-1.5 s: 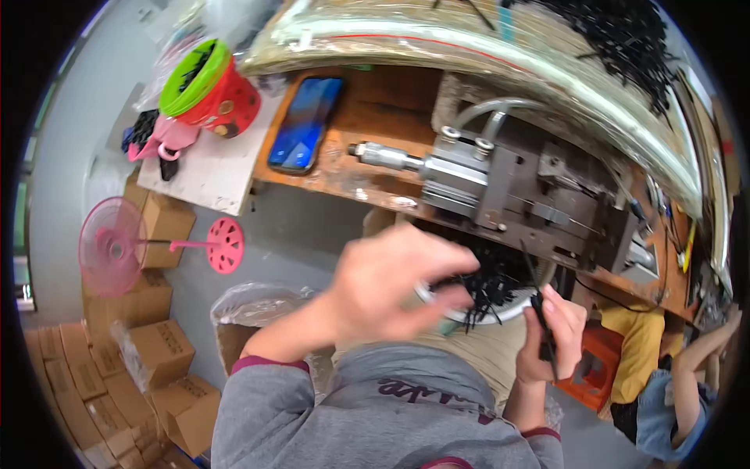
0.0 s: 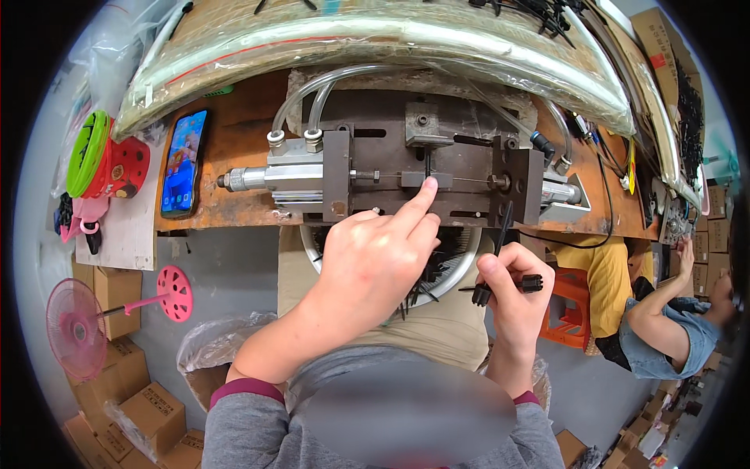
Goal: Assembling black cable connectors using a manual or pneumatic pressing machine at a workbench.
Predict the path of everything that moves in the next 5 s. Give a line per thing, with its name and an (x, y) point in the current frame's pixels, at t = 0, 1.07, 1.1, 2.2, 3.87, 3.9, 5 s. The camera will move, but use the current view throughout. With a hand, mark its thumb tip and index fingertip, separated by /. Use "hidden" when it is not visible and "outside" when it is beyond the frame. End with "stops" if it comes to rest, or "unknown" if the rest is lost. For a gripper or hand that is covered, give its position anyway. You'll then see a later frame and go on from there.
bunch of black cable connectors: (502, 272) (503, 238) (501, 236) hidden hidden hidden hidden
left hand: (426, 250)/(425, 226) (424, 246)/(429, 224) (424, 246)/(429, 223) (405, 309)/(416, 271) (385, 312)/(399, 289) (386, 312)/(400, 290) (396, 313)/(417, 288)
right hand: (476, 257)/(484, 279) (476, 279)/(508, 249) (472, 273)/(501, 245) (557, 27)/(550, 8) (514, 9)/outside (509, 7)/outside unknown

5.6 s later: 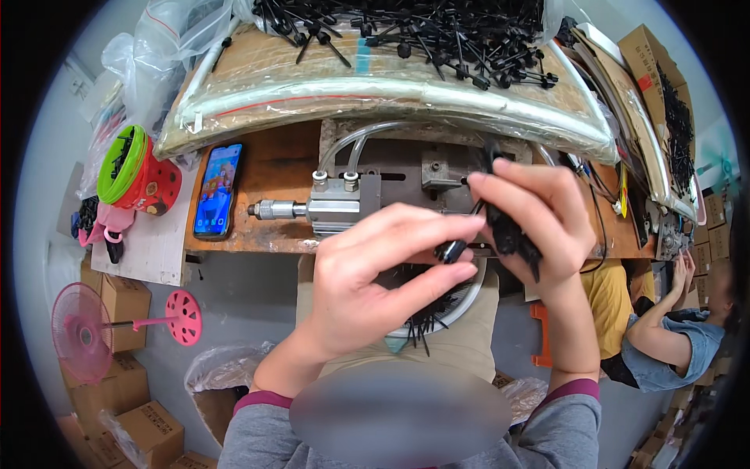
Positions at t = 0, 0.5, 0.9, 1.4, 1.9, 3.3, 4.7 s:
bunch of black cable connectors: (506, 223) (533, 252) (532, 270) (505, 268) (488, 278) (510, 285) (542, 263)
black cable connector: (457, 240) (439, 212) (441, 209) (442, 211) hidden hidden hidden
left hand: (456, 279)/(468, 217) (441, 275)/(442, 255) (443, 270)/(442, 253) (447, 281)/(448, 256) (454, 302)/(465, 265) (452, 304)/(460, 275) (443, 292)/(443, 262)
right hand: (491, 221)/(486, 179) (512, 236)/(531, 230) (505, 257)/(526, 254) (485, 279)/(494, 267) (479, 278)/(484, 261) (478, 282)/(500, 270) (536, 268)/(543, 258)

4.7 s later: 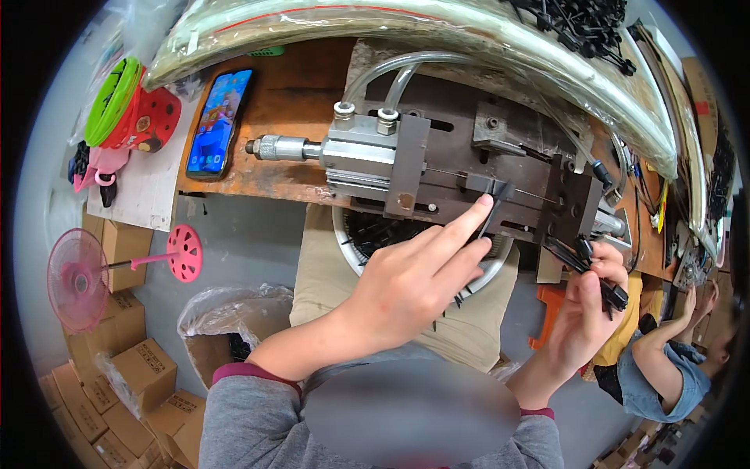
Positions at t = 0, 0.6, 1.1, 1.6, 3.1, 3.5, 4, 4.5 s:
bunch of black cable connectors: (592, 272) (588, 300) (529, 267) (576, 260) (607, 293) (510, 216) (492, 172) hidden
black cable connector: (491, 213) (493, 173) (487, 201) hidden hidden hidden hidden hidden
black cable connector: hidden hidden hidden hidden (491, 174) (485, 212) hidden hidden
left hand: (475, 277)/(483, 244) (479, 251)/(481, 227) (502, 325)/(518, 289) (473, 272)/(487, 247) (472, 248)/(482, 229) (454, 292)/(465, 270) (434, 318)/(447, 296) (437, 328)/(463, 296)
right hand: (585, 276)/(592, 266) (563, 274)/(591, 274) (513, 281)/(529, 262) (554, 249)/(575, 244) (612, 334)/(616, 266) (497, 258)/(509, 242) (481, 253)/(487, 237) (615, 56)/(586, 10)

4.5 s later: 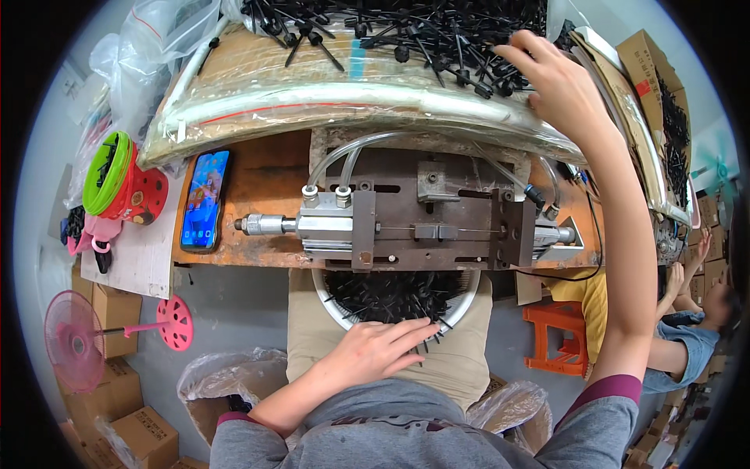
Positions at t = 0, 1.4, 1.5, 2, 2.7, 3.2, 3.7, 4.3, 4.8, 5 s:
bunch of black cable connectors: hidden (536, 7) (559, 12) (511, 226) (528, 256) (516, 308) (485, 330) (511, 313) (514, 288) (501, 283)
left hand: (419, 360)/(436, 328) (440, 358)/(460, 328) (449, 351)/(471, 322) (438, 296)/(438, 238) (429, 300)/(435, 278) (429, 290)/(433, 271) (476, 313)/(483, 282) (431, 292)/(437, 271) (461, 334)/(482, 305) (456, 336)/(480, 298)
right hand: (534, 81)/(501, 48) (508, 2)/(511, 3) (527, 9)/(522, 12) (520, 196)/(492, 198) (517, 250)/(509, 248) (484, 324)/(486, 313) (464, 348)/(461, 334) (517, 303)/(506, 302) (522, 261)/(509, 263) (508, 251)/(488, 255)

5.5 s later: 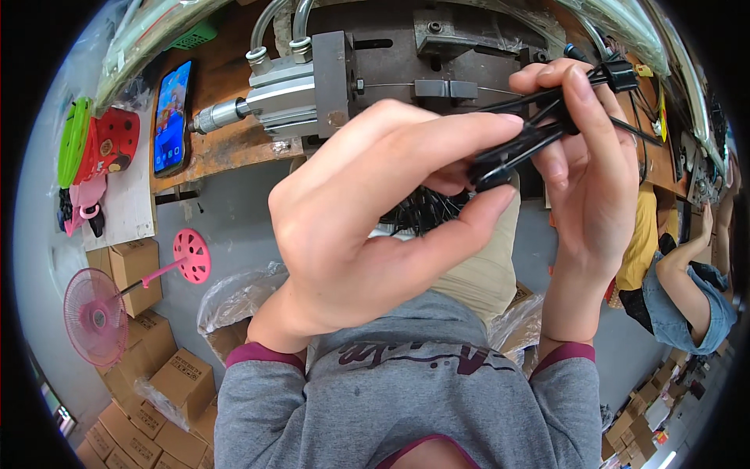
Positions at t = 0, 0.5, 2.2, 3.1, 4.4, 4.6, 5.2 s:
bunch of black cable connectors: (557, 120) (620, 138) (599, 195) (590, 173) (584, 172) (602, 209) hidden
black cable connector: hidden hidden hidden hidden (469, 122) (450, 89) (448, 72)
black cable connector: hidden hidden hidden hidden (455, 275) (478, 233) (484, 203)
left hand: (475, 198)/(498, 126) (448, 184)/(448, 160) (457, 169)/(457, 142) (449, 174)/(452, 148) (457, 214)/(469, 180) (445, 178)/(447, 156) (448, 163)/(446, 141)
right hand: (560, 71)/(523, 67) (613, 120)/(604, 87) (574, 161)/(593, 147) (576, 160)/(572, 151) (573, 150)/(534, 166) (609, 180)/(582, 163) (483, 166)/(494, 164)

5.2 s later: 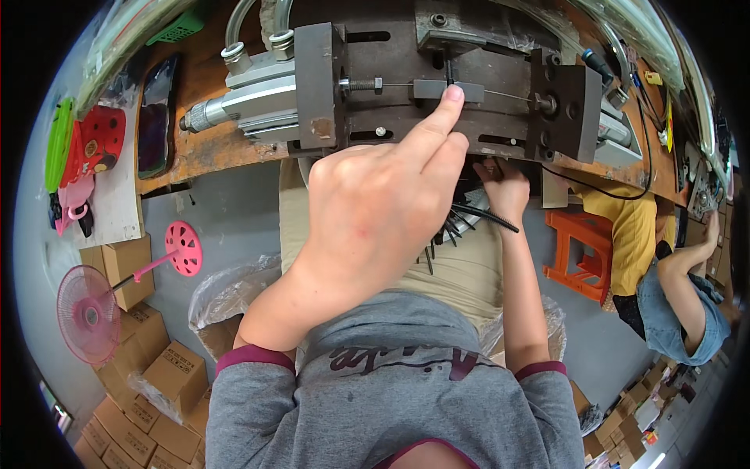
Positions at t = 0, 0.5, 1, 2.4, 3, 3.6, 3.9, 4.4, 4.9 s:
black cable connector: (483, 216) (420, 271) (433, 313) (465, 323) (485, 219) hidden hidden hidden hidden
left hand: (445, 170)/(444, 147) (411, 252)/(415, 235) (452, 278)/(462, 255) (476, 252)/(489, 228) (446, 183)/(444, 153) unknown
right hand: (480, 165)/(491, 163) (472, 159)/(481, 158) (474, 238)/(471, 232) (522, 192)/(497, 179) (534, 239)/(517, 209) (578, 266)/(551, 209) (516, 265)/(507, 216) (466, 283)/(463, 268) (476, 262)/(467, 248)

